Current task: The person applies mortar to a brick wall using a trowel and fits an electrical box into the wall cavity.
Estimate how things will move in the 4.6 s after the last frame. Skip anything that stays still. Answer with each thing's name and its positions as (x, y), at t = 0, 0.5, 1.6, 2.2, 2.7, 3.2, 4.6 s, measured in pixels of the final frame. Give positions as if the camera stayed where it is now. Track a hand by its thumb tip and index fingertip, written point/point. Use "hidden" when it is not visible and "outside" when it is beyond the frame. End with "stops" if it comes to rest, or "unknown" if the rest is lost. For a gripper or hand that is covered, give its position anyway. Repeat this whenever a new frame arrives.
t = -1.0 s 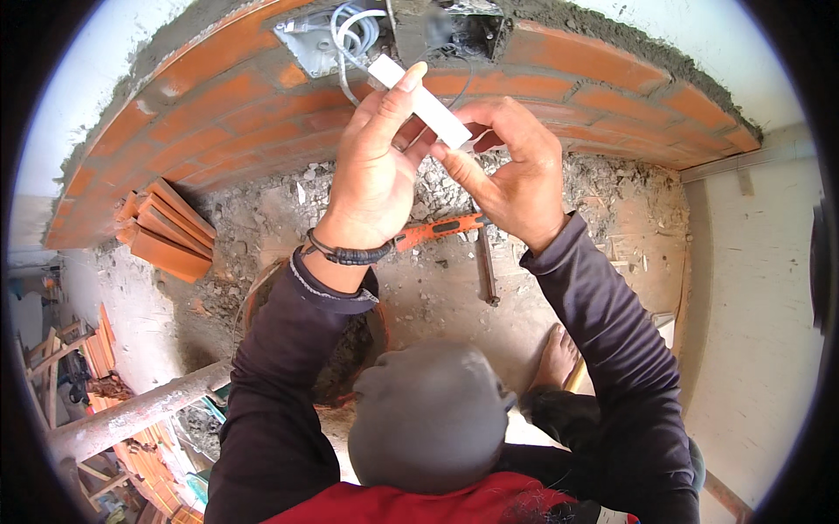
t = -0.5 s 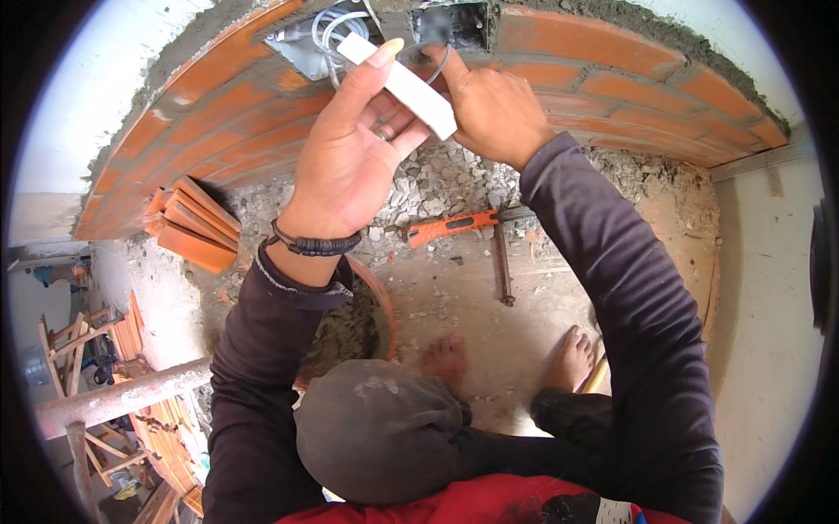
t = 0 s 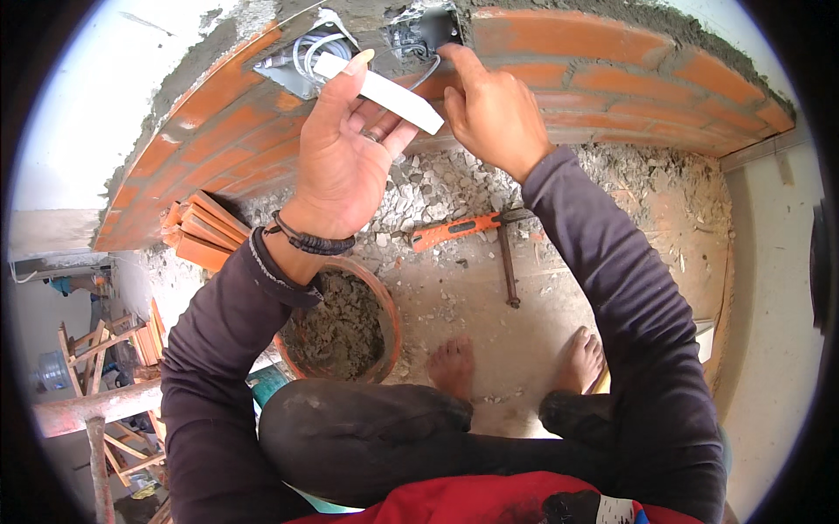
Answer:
white plastic fiber terminal box: (383, 93) (391, 67) (440, 61) (438, 63) (433, 62) (423, 63) (424, 60)
green fiber connector with black lead: hidden (435, 94) (490, 61) (476, 79) (456, 98) (455, 82) (504, 99)
left hand: (348, 65)/(371, 56) (339, 48)/(374, 49) (371, 13)/(432, 13) (368, 13)/(430, 7) (379, 30)/(432, 24) (372, 28)/(424, 20) (381, 45)/(397, 34)
right hand: (455, 97)/(443, 63) (457, 94)/(443, 80) (494, 68)/(504, 39) (464, 99)/(477, 74) (443, 118)/(462, 85) (452, 92)/(460, 69) (463, 76)/(478, 75)

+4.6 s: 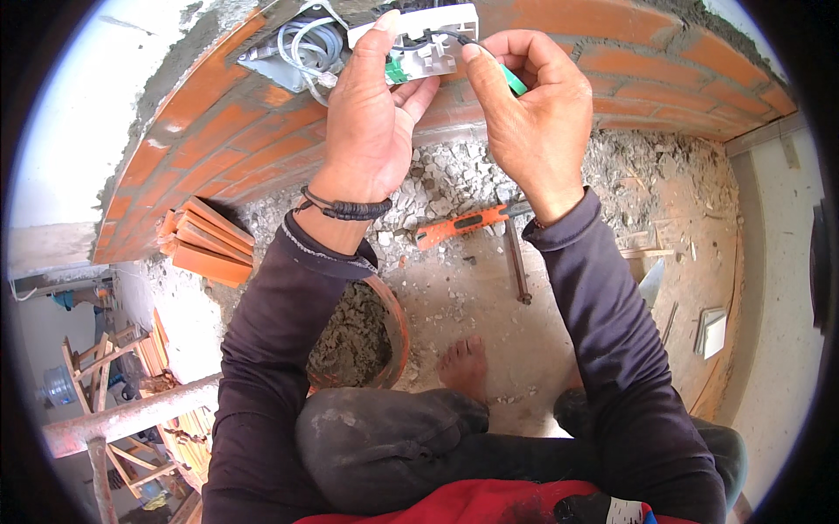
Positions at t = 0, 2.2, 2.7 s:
left hand: (374, 27)/(391, 18) (371, 10)/(426, 4) outside/(432, 2)
right hand: (466, 57)/(482, 57) (450, 67)/(460, 48) (430, 37)/(432, 22)

